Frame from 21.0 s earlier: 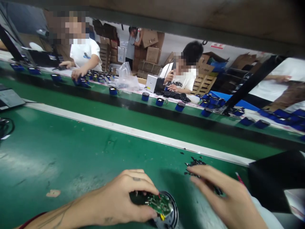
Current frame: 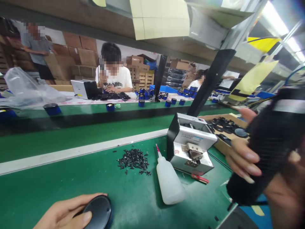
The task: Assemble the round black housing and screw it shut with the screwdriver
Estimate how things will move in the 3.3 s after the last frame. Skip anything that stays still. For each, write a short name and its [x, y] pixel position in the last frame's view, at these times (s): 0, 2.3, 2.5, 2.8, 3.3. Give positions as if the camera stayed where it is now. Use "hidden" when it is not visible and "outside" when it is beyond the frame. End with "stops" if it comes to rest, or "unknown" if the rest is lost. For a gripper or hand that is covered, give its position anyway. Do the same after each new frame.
round black housing: hidden [112, 208] [114, 212] [114, 210] [109, 216]
black electric screwdriver: hidden [222, 115] [211, 117] [183, 124] [109, 141]

